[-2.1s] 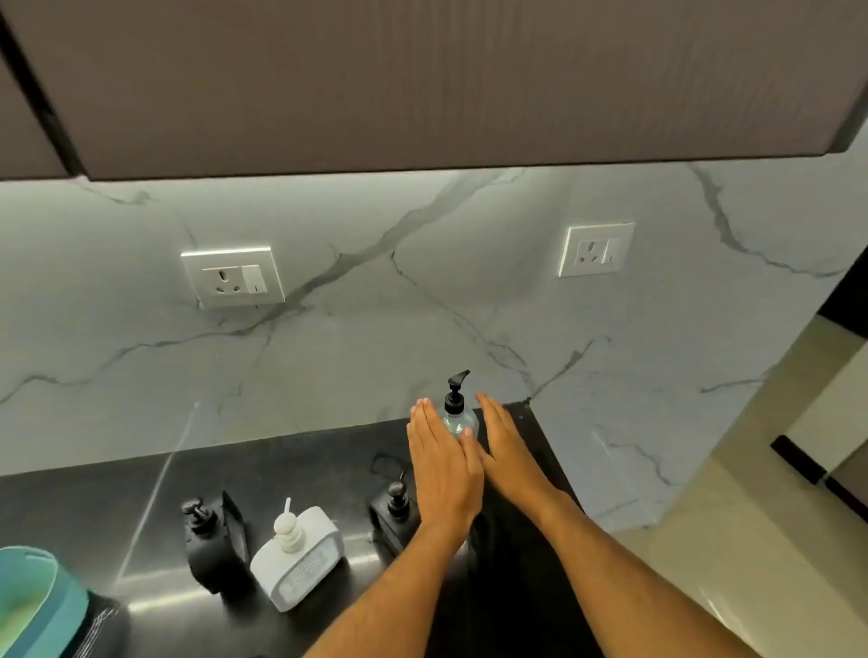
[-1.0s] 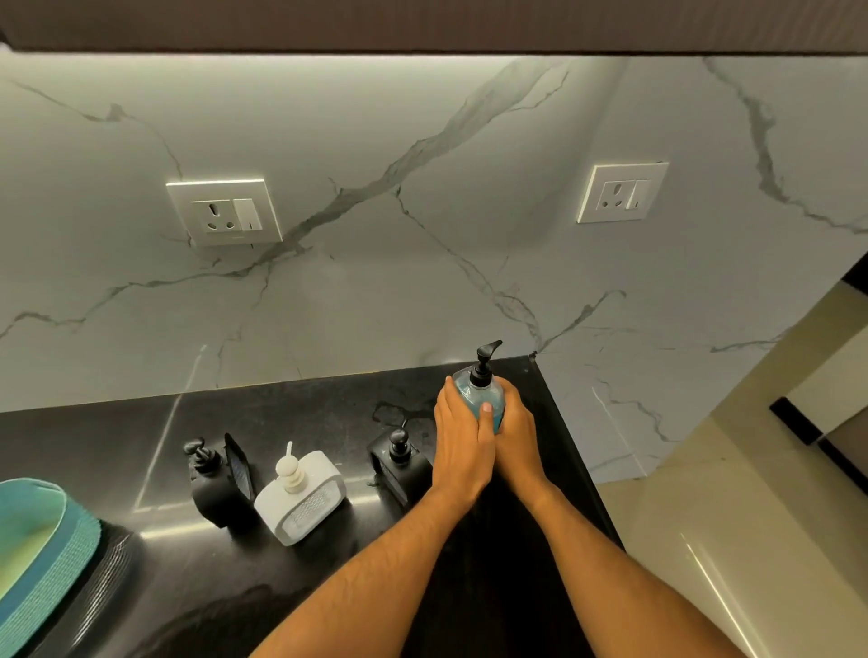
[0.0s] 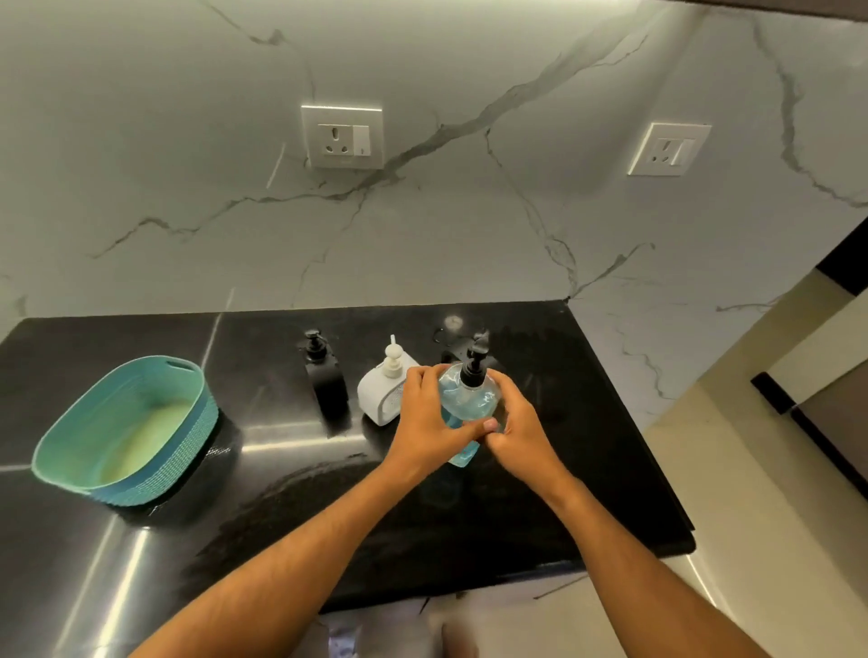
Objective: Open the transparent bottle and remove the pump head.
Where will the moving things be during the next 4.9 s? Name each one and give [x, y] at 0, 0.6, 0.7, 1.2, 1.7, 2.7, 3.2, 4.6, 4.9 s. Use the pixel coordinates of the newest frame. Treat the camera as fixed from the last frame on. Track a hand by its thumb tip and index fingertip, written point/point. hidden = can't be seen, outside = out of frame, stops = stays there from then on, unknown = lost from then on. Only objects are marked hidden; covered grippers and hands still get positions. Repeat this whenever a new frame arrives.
transparent bottle of blue liquid: [467, 410] [440, 419] stops
black pump head with long tube: [476, 362] [443, 382] [447, 380] [447, 376] [446, 371] [445, 370] [446, 370] [476, 324] [494, 313]
left hand: [495, 421]/[457, 368] [467, 435]/[430, 384] [469, 433]/[431, 384] [464, 423]/[438, 386] [462, 421]/[437, 382] [462, 420]/[435, 383] [460, 426]/[434, 384] stops
right hand: [476, 425]/[472, 374] [455, 437]/[443, 382] [457, 433]/[445, 378] [421, 401]/[442, 379] [426, 391]/[440, 359] [420, 397]/[453, 318] [433, 390]/[445, 365] [455, 339]/[470, 317] [472, 328]/[489, 307]

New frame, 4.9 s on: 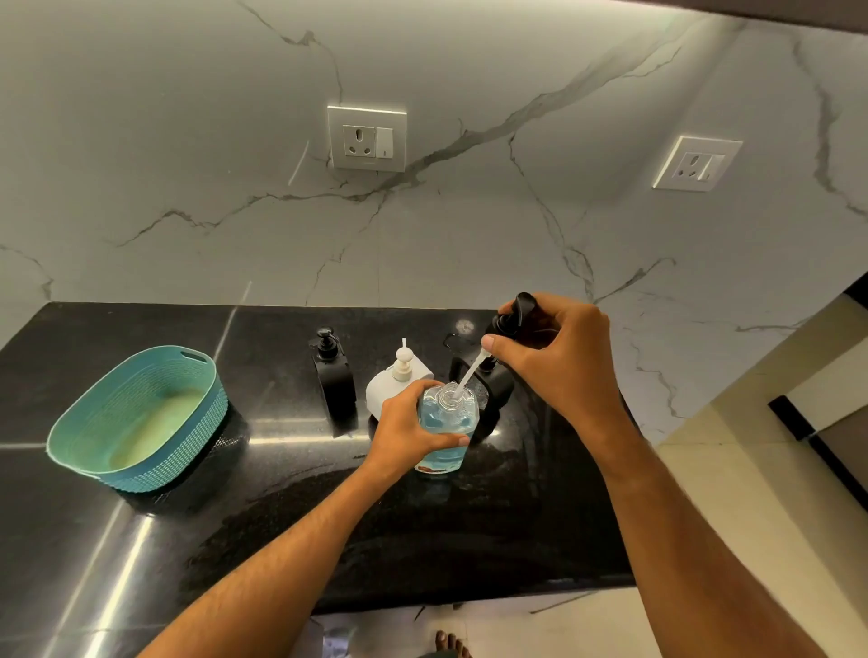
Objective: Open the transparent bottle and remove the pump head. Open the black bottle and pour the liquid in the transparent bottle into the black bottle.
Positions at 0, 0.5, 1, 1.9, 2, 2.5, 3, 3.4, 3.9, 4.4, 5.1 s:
transparent bottle of blue liquid: [445, 427] [446, 429] [446, 430] [523, 415] [536, 409] [566, 384] stops
black pump head with long tube: [507, 323] [536, 293] [539, 302] [723, 311] [751, 309] [796, 322] [646, 408] [607, 431] [596, 437] [593, 439] [594, 444]
left hand: [468, 439]/[445, 390] [468, 441]/[445, 391] [467, 441]/[445, 392] [549, 422]/[526, 374] [561, 415]/[540, 368] [593, 390]/[566, 348] [591, 383]/[565, 347] [590, 384]/[566, 347] [591, 385]/[566, 347] [591, 386]/[567, 346] [582, 390]/[549, 337]
right hand: [484, 336]/[503, 316] [511, 301]/[530, 283] [512, 308]/[533, 291] [694, 309]/[725, 290] [719, 306]/[750, 290] [773, 315]/[801, 306] [632, 408]/[644, 398] [593, 439]/[604, 425] [578, 449]/[592, 425] [578, 445]/[593, 427] [585, 429]/[611, 410]

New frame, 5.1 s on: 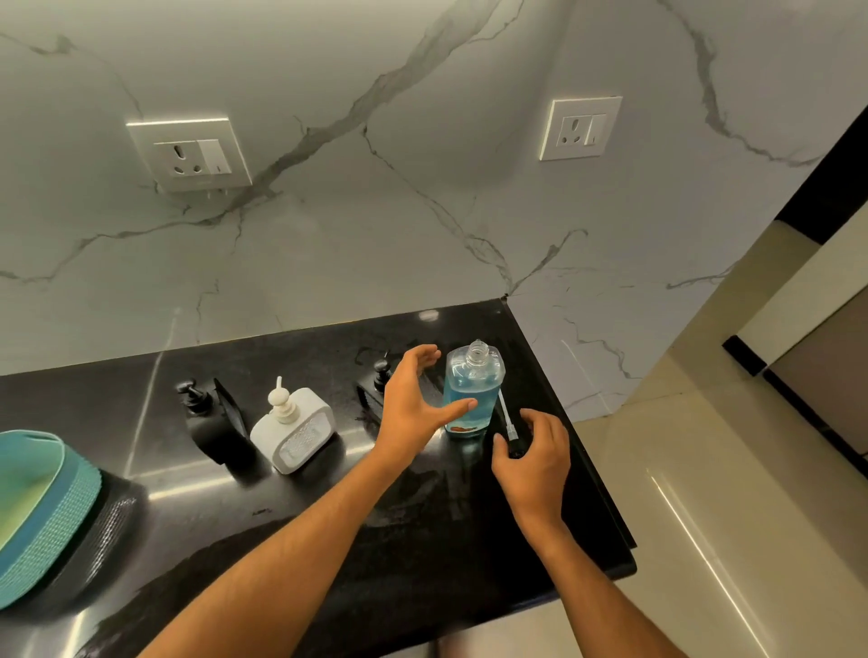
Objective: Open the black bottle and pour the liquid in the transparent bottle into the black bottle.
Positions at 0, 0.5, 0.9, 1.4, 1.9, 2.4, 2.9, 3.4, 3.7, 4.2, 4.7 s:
black dispenser bottle: [374, 396] [374, 396] [382, 402] [390, 410] [363, 454] [326, 480] [329, 484] [329, 486] [325, 485] [334, 481] [346, 475]
black pump head with short tube: [382, 372] [382, 372] [383, 374] [388, 383] [363, 427] [341, 450] [341, 460] [342, 458] [337, 459] [341, 448] [357, 435]
left hand: [477, 404]/[439, 349] [395, 428]/[349, 379] [397, 410]/[350, 365] [403, 423]/[370, 372] [371, 474]/[354, 433] [348, 493]/[334, 459] [352, 502]/[336, 466] [353, 501]/[335, 468] [348, 500]/[332, 470] [356, 498]/[333, 461] [353, 493]/[330, 456]
right hand: [495, 440]/[520, 415] [393, 440]/[422, 394] [387, 423]/[404, 387] [401, 430]/[408, 391] [385, 472]/[375, 417] [326, 473]/[346, 450] [334, 490]/[326, 420] [325, 483]/[339, 437] [311, 483]/[334, 424] [329, 466]/[330, 430] [338, 453]/[342, 419]

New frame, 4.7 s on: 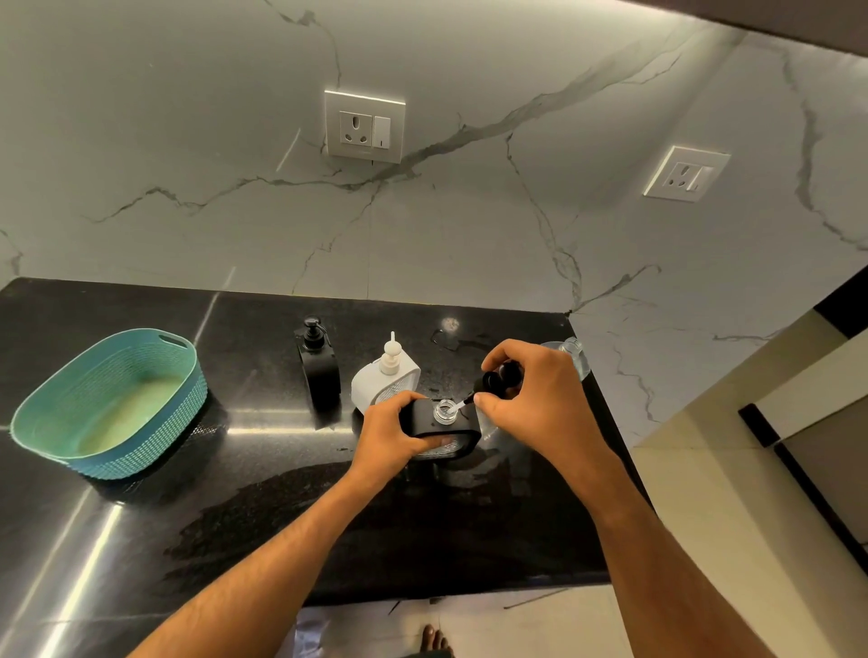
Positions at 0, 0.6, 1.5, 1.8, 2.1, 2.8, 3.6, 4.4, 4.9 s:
transparent bottle of blue liquid: [572, 358] [572, 358] [572, 358] [572, 358] [572, 358] [572, 358] [564, 375] [568, 382] [563, 382]
black dispenser bottle: [442, 427] [436, 429] [417, 431] [419, 434] [418, 437] [424, 428] [443, 408] stops
black pump head with short tube: [498, 383] [521, 413] [478, 469] [473, 467] [473, 467] [483, 472] stops
left hand: [450, 442]/[433, 407] [443, 444]/[427, 410] [436, 443]/[404, 432] [438, 450]/[399, 429] [436, 456]/[403, 426] [447, 452]/[422, 425] [468, 431]/[449, 408] [471, 425]/[450, 404] [466, 424]/[449, 403]
right hand: [475, 395]/[484, 368] [499, 424]/[510, 397] [463, 481]/[474, 463] [460, 479]/[473, 459] [459, 479]/[473, 456] [490, 446]/[509, 429] [536, 407]/[575, 364] [521, 404]/[560, 368] [520, 405]/[556, 376]

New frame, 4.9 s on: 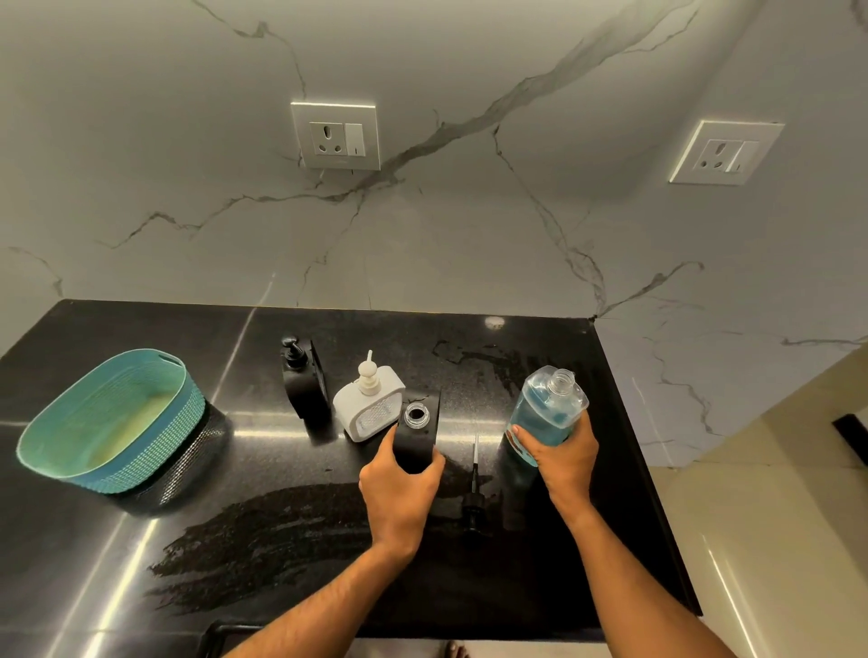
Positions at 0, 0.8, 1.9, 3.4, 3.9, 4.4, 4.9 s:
transparent bottle of blue liquid: [547, 412] [544, 415] [502, 425] [499, 423] [504, 418] [510, 413] [512, 413]
left hand: [442, 453]/[424, 430] [436, 449]/[420, 428] [430, 449]/[409, 425] [451, 444]/[406, 402] stops
right hand: [513, 431]/[558, 396] [511, 426]/[552, 402] [485, 441]/[521, 413] [489, 444]/[523, 405] [493, 440]/[527, 398] [501, 433]/[529, 392] [506, 435]/[531, 390]

